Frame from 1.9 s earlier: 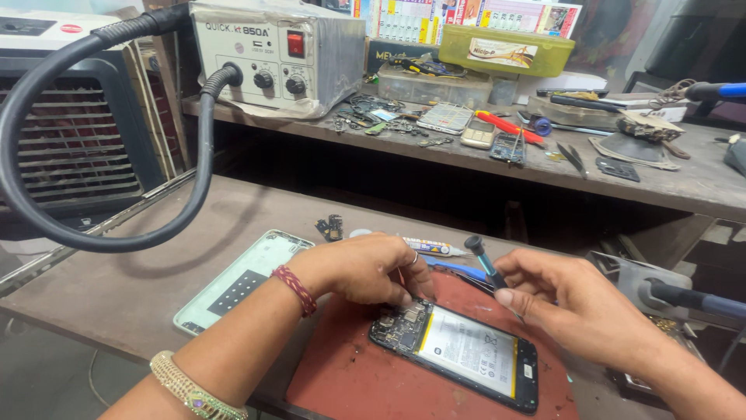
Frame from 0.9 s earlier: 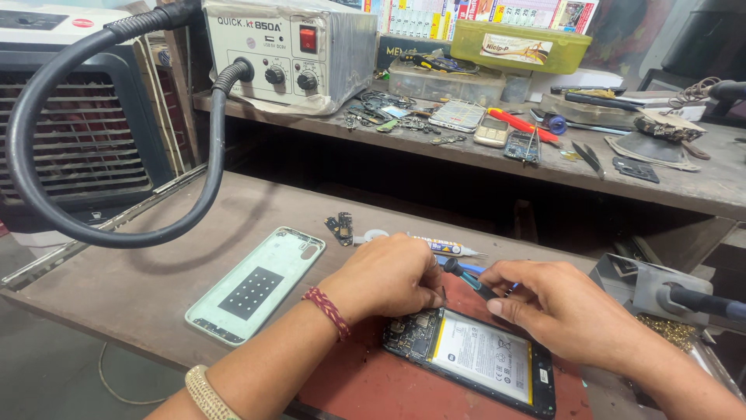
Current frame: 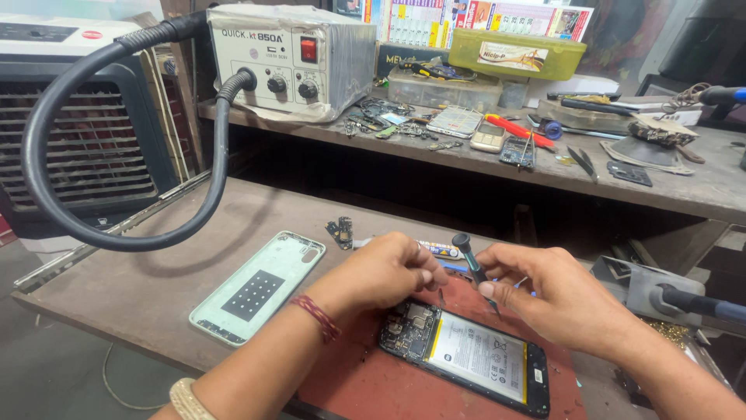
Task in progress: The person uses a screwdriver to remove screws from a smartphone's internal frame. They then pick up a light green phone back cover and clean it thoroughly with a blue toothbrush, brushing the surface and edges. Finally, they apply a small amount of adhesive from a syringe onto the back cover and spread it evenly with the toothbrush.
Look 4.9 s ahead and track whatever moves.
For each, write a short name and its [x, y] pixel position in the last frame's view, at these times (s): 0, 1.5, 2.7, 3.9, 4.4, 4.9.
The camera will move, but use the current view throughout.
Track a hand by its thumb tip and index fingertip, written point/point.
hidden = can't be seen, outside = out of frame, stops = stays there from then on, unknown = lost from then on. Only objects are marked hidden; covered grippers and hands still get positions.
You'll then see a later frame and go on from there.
black and teal precision screwdriver: [476, 270] [455, 272] [459, 274] [481, 278] [546, 296] [569, 305]
small white solder wire spool: [362, 244] [369, 265] [380, 251] hidden [379, 254] [379, 254]
left hand: [427, 278]/[439, 282] [361, 285]/[378, 259] [361, 287]/[367, 280] [412, 292]/[412, 286] [510, 351]/[511, 356] [529, 376]/[546, 374]
right hand: [480, 291]/[470, 267] [467, 292]/[463, 270] [465, 295]/[460, 273] [494, 301]/[482, 279] [548, 314]/[535, 300] [564, 315]/[562, 307]

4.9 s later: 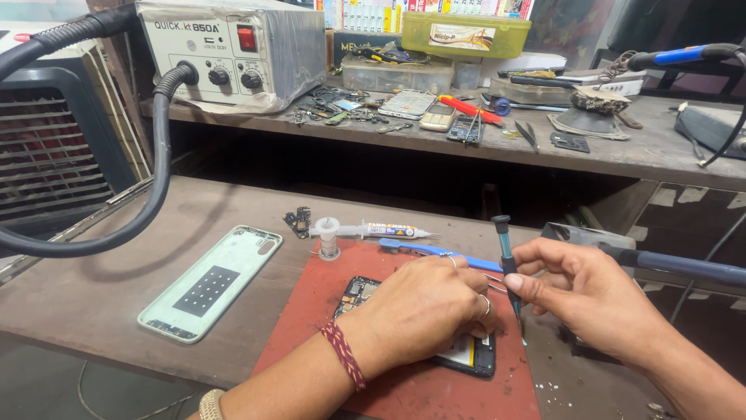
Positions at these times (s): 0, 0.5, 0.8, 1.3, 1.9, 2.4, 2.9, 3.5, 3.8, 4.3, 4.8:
black and teal precision screwdriver: [509, 267] [510, 267] [509, 266] [509, 265] [501, 261] [493, 264] [489, 269] [490, 270] [493, 272] [499, 277] [498, 280]
left hand: [472, 336]/[488, 332] [477, 330]/[485, 332] [469, 328]/[478, 331] [476, 336]/[474, 308] [459, 315]/[459, 301] [450, 318]/[453, 297] [452, 318]/[455, 301] [452, 320]/[454, 299] [448, 318]/[453, 299] [517, 263]/[513, 232] [520, 256]/[528, 231]
right hand: [504, 277]/[505, 270] [503, 278]/[503, 270] [503, 276]/[497, 270] [504, 276]/[497, 271] [496, 279]/[492, 261] [490, 283]/[486, 268] [485, 291]/[480, 277] [487, 292]/[483, 278] [488, 292]/[490, 280] [487, 300]/[493, 274] [495, 295]/[478, 275]

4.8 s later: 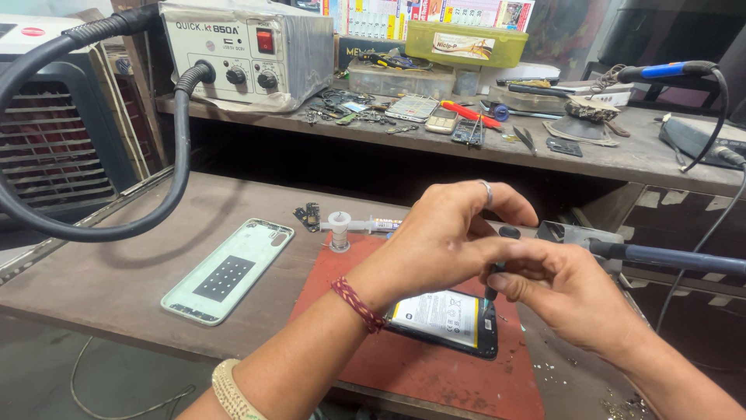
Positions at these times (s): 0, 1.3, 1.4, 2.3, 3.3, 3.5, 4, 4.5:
black and teal precision screwdriver: [498, 268] [496, 285] [494, 288] [492, 272] [469, 276] [472, 280] [475, 288] [475, 288]
left hand: [520, 244]/[527, 222] [526, 245]/[526, 220] [515, 239]/[526, 226] [484, 243]/[515, 245] [435, 232]/[446, 220] [424, 240]/[440, 232] [441, 270]/[453, 260] [432, 263]/[439, 253]
right hand: [494, 284]/[478, 267] [496, 282]/[482, 275] [495, 282]/[478, 266] [491, 285]/[474, 264] [470, 286]/[468, 263] [476, 291]/[474, 268] [503, 324]/[491, 309] [507, 315]/[509, 310]

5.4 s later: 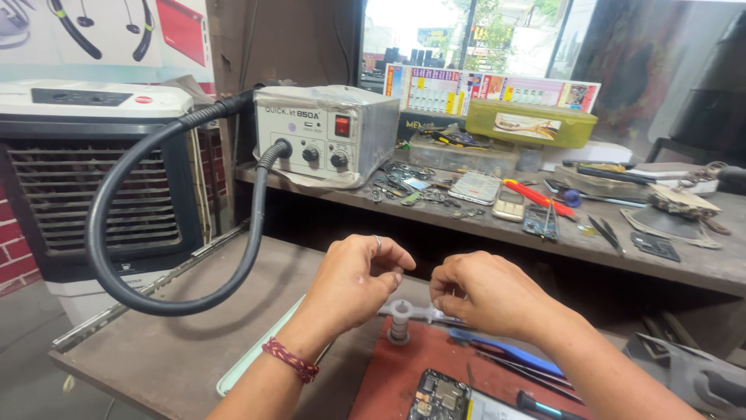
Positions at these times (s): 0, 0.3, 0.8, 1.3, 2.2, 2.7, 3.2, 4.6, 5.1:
light green phone back cover: [256, 354] [256, 354] [256, 354] [256, 354] [256, 354] [304, 364] [425, 332] [432, 308] [427, 329]
blue toothbrush: [506, 348] [506, 348] [506, 348] [506, 348] [506, 348] [506, 348] [506, 348] [530, 312] [533, 301]
left hand: [396, 275]/[408, 266] [409, 226]/[410, 216] [410, 207]/[411, 202] [412, 215]/[415, 204] [358, 347]/[362, 313] [319, 346]/[345, 305] [447, 356]/[423, 247] [430, 255]/[466, 292] [426, 266]/[475, 317]
right hand: [442, 305]/[439, 296] [442, 241]/[440, 232] [434, 206]/[436, 201] [437, 212]/[432, 203] [422, 357]/[411, 343] [433, 358]/[426, 341] [468, 299]/[464, 321] [542, 324]/[548, 313] [538, 313]/[543, 304]

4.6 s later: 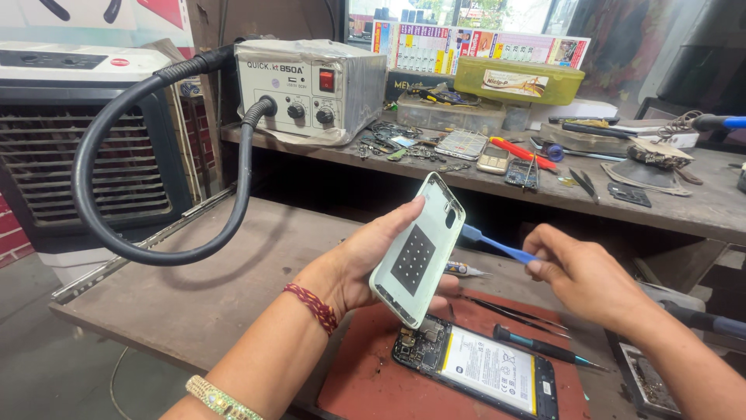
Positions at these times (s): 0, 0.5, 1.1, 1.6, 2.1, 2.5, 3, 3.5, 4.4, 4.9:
light green phone back cover: [418, 250] [414, 268] [421, 256] [420, 267] [406, 254] [409, 254] [414, 248] [418, 240] [430, 246] [426, 254]
blue toothbrush: [513, 252] [515, 239] [507, 218] [507, 227] [516, 242] [514, 246] [503, 256] [472, 288] [480, 224] [440, 267]
left hand: [416, 197]/[451, 232] [411, 207]/[459, 254] [413, 190]/[467, 226] [416, 200]/[468, 246] [400, 187]/[457, 229] [402, 188]/[457, 235] [409, 190]/[456, 224] [413, 183]/[465, 208] [415, 185]/[471, 212] [416, 194]/[461, 225]
right hand: [523, 262]/[530, 253] [519, 249]/[525, 243] [508, 228]/[515, 219] [509, 239]/[516, 231] [520, 257]/[525, 250] [517, 260]/[514, 254] [507, 269]/[510, 259] [480, 299]/[476, 290] [484, 239]/[490, 232] [463, 279]/[460, 264]

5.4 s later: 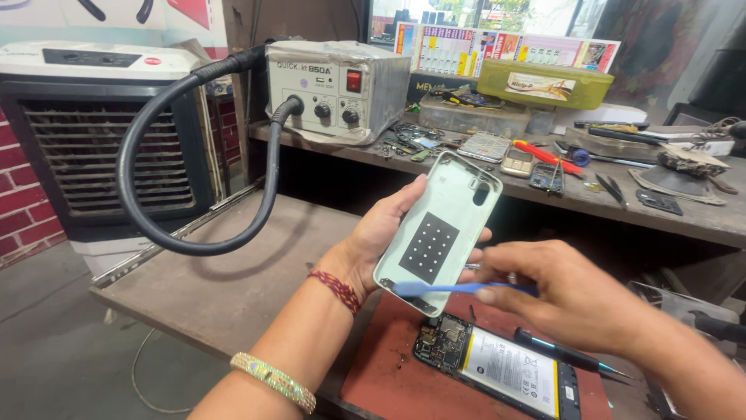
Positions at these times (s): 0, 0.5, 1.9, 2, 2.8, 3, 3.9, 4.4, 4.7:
light green phone back cover: [438, 234] [439, 230] [433, 249] [433, 251] [432, 250] [437, 247] [421, 249] [414, 252] [420, 246]
blue toothbrush: [464, 288] [467, 275] [520, 198] [497, 225] [481, 238] [441, 275] [513, 253] [507, 251] [451, 302]
left hand: [421, 175]/[479, 197] [420, 170]/[480, 195] [429, 186]/[480, 222] [429, 186]/[477, 224] [430, 187]/[476, 225] [432, 188]/[469, 214] [422, 180]/[471, 230] [414, 185]/[461, 226] [415, 180]/[465, 220]
right hand: [478, 296]/[466, 266] [476, 284]/[478, 270] [524, 208]/[537, 201] [498, 239]/[504, 228] [489, 253]/[493, 238] [451, 291]/[453, 269] [520, 268]/[526, 259] [518, 263]/[527, 255] [467, 316]/[467, 298]

